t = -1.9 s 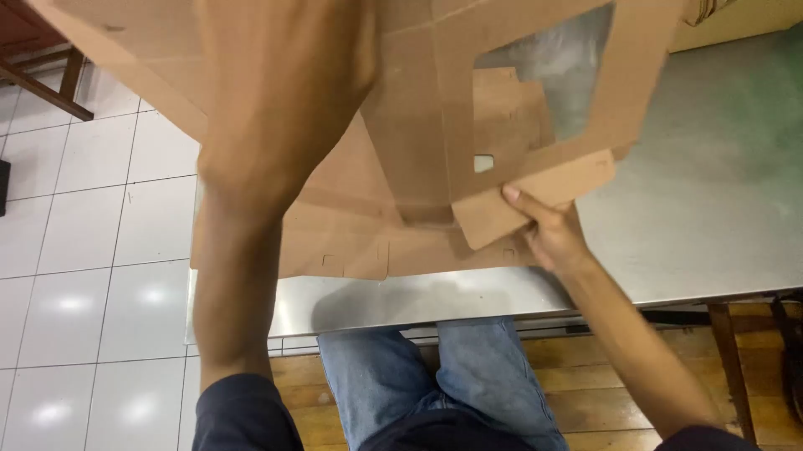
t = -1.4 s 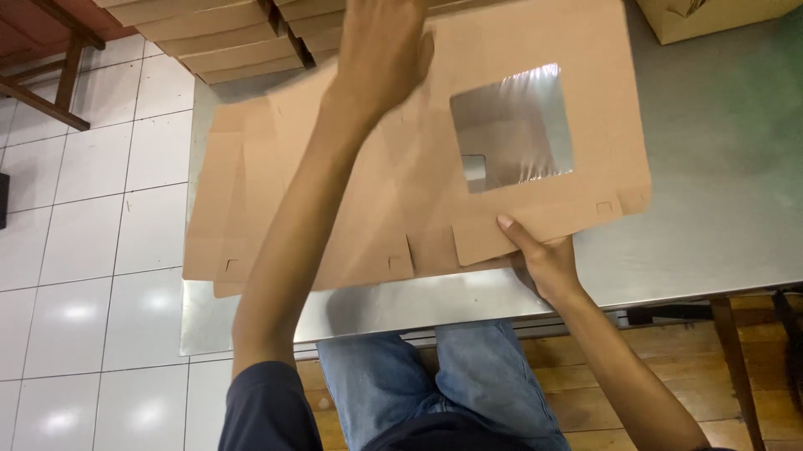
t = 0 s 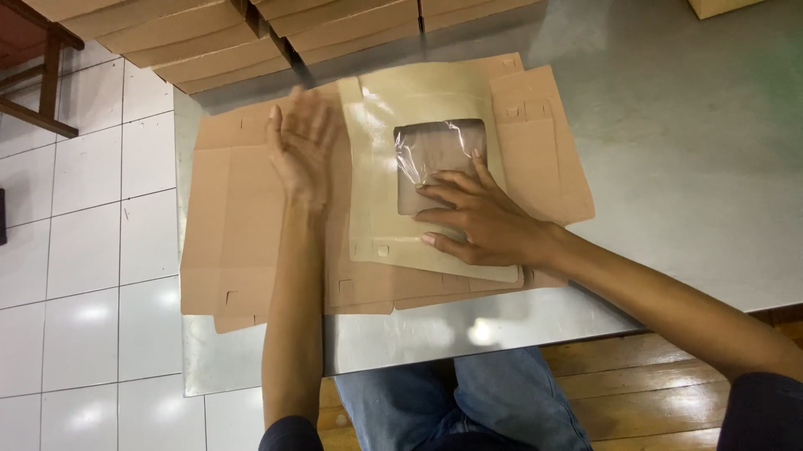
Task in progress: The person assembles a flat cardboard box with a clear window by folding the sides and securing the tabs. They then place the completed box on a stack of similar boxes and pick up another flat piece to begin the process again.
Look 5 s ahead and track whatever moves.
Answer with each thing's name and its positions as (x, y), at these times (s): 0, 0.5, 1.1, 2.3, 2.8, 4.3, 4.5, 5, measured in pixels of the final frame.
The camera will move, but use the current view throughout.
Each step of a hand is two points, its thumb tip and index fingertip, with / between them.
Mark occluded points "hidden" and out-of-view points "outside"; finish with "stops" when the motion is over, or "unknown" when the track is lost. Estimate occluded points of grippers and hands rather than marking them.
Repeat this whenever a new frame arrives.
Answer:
left hand: (274, 112)/(301, 88) (461, 174)/(475, 146) (481, 205)/(480, 153) (480, 203)/(473, 149) (479, 203)/(471, 150) (455, 183)/(468, 156) stops
right hand: (428, 239)/(416, 222) (457, 212)/(462, 226) (483, 116)/(500, 68) (492, 204)/(502, 85) (486, 241)/(467, 120) (461, 244)/(484, 241) (473, 146)/(473, 146) (480, 137)/(488, 99)

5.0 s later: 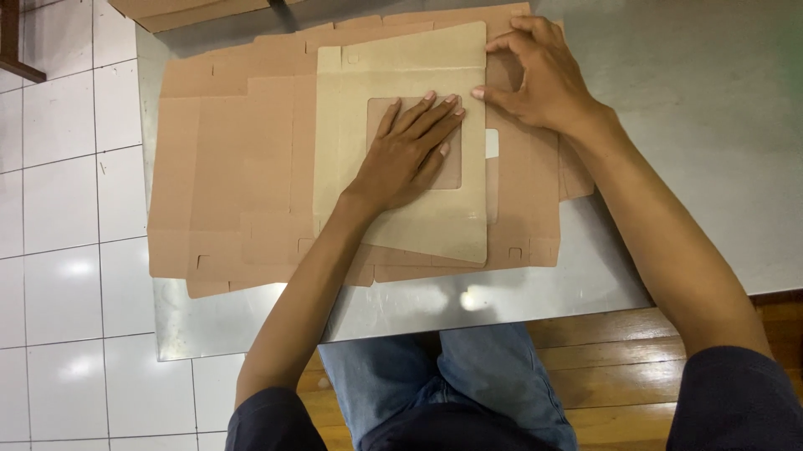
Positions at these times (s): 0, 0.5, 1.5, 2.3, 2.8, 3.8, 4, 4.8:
cardboard box blank with clear window: (379, 148) (378, 146) (375, 149) (379, 146) (376, 150) (378, 148) (387, 142) (460, 134)
left hand: (445, 145)/(463, 110) (444, 145)/(462, 110) (445, 148)/(463, 111) (445, 149)/(463, 113) (440, 145)/(455, 112) (291, 47)/(314, 40) (267, 47)/(346, 38) (483, 244)/(498, 159)
right hand: (476, 95)/(488, 51) (474, 172)/(482, 53) (484, 74)/(490, 48) (474, 188)/(472, 67) (467, 223)/(447, 97) (498, 74)/(484, 73) (503, 66)/(488, 65) (541, 50)/(531, 25)

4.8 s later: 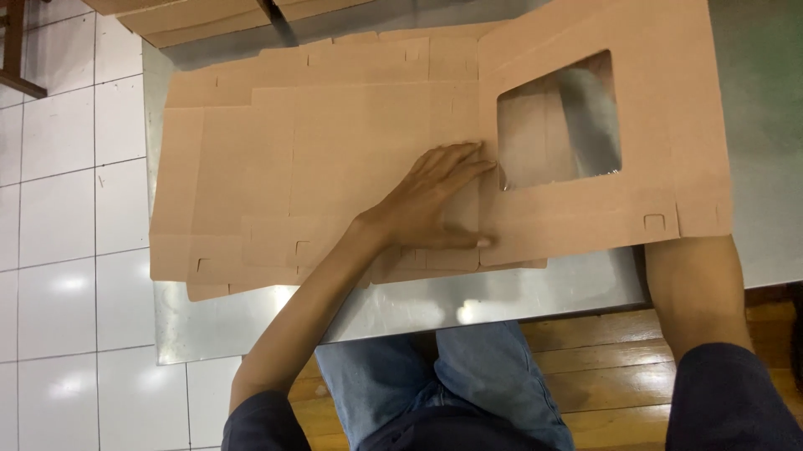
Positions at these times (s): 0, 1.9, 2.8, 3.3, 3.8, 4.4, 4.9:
cardboard box blank with clear window: (458, 144) (399, 136) (410, 161) (395, 150) (383, 153) (377, 157) (409, 164)
right hand: (533, 65)/(524, 42) (538, 238)/(537, 217) (529, 247)/(522, 232) (551, 213)/(572, 230) (584, 212)/(595, 155) (593, 208)/(584, 193) (635, 212)/(642, 208)

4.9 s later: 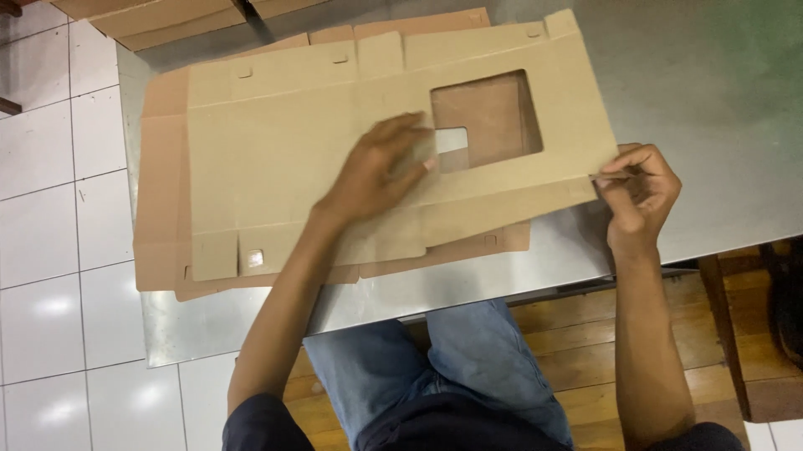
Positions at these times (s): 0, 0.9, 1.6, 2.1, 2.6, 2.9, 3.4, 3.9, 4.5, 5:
cardboard box blank with clear window: (383, 148) (429, 147) (423, 108) (426, 127) (303, 134) (290, 139) (297, 134) (291, 131) (293, 135) (272, 133)
left hand: (429, 162)/(431, 131) (377, 173)/(338, 127) (481, 290)/(471, 218) (520, 304)/(519, 235) (450, 233)/(442, 186) (427, 219)/(424, 180) (443, 206)/(428, 143) (436, 204)/(423, 148) (427, 162)/(432, 138) (380, 134)/(381, 118)
right hand: (601, 180)/(608, 175) (571, 143)/(597, 106) (468, 9)/outside outside unknown

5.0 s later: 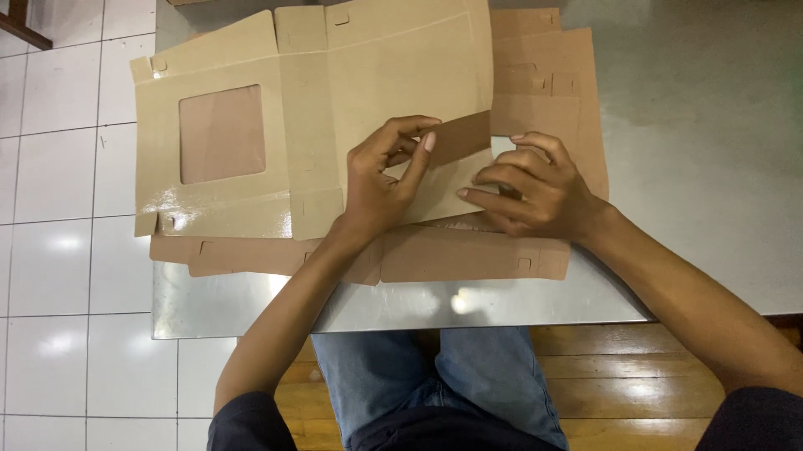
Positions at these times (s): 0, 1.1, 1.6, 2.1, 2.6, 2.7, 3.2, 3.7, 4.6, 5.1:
cardboard box blank with clear window: (316, 121) (326, 132) (327, 134) (323, 129) (316, 131) (319, 135) (320, 143) (338, 146) (347, 134) (362, 127)
left hand: (432, 140)/(437, 123) (453, 178)/(475, 172) (453, 177)/(477, 165) (453, 179)/(476, 167) (456, 203)/(473, 196) (459, 206)/(473, 199) (472, 188)/(474, 188) (486, 175)/(491, 178) (500, 170)/(501, 174) (510, 155)/(511, 159)
right hand: (469, 203)/(468, 195) (481, 180)/(493, 202) (486, 180)/(496, 202) (484, 176)/(488, 193) (473, 194)/(485, 188) (471, 197)/(485, 185) (469, 207)/(482, 187) (478, 201)/(500, 183) (489, 192)/(506, 180) (504, 179)/(518, 163)

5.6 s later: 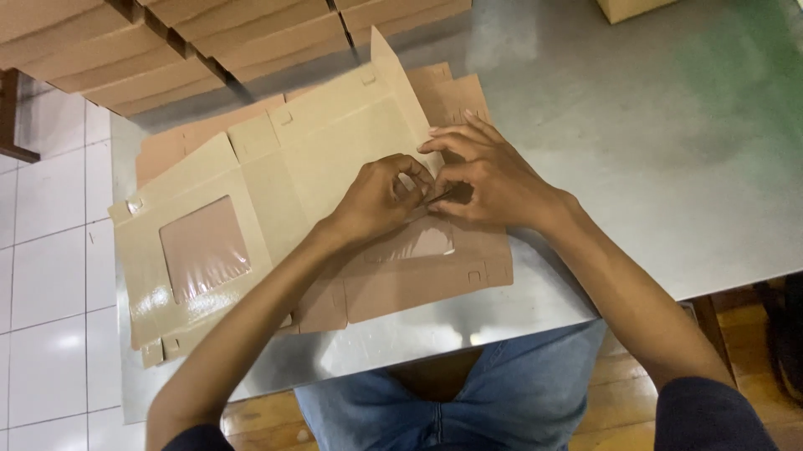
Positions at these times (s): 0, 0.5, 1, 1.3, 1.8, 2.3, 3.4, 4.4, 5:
cardboard box blank with clear window: (282, 200) (296, 186) (317, 169) (315, 167) (310, 163) (316, 161) (323, 158) (332, 155) (337, 150)
left hand: (422, 188)/(427, 181) (361, 204)/(374, 189) (347, 294)/(366, 211) (335, 225)/(316, 240) (327, 227)/(325, 228) (348, 212)/(353, 198) (378, 223)/(383, 213) (375, 209)/(377, 192) (393, 233)/(391, 213)
right hand: (435, 206)/(442, 194) (444, 176)/(449, 172) (483, 128)/(496, 122) (499, 134)/(504, 127) (411, 189)/(421, 187) (406, 208)/(403, 206) (388, 223)/(394, 239) (398, 206)/(399, 222) (399, 218)/(400, 217)

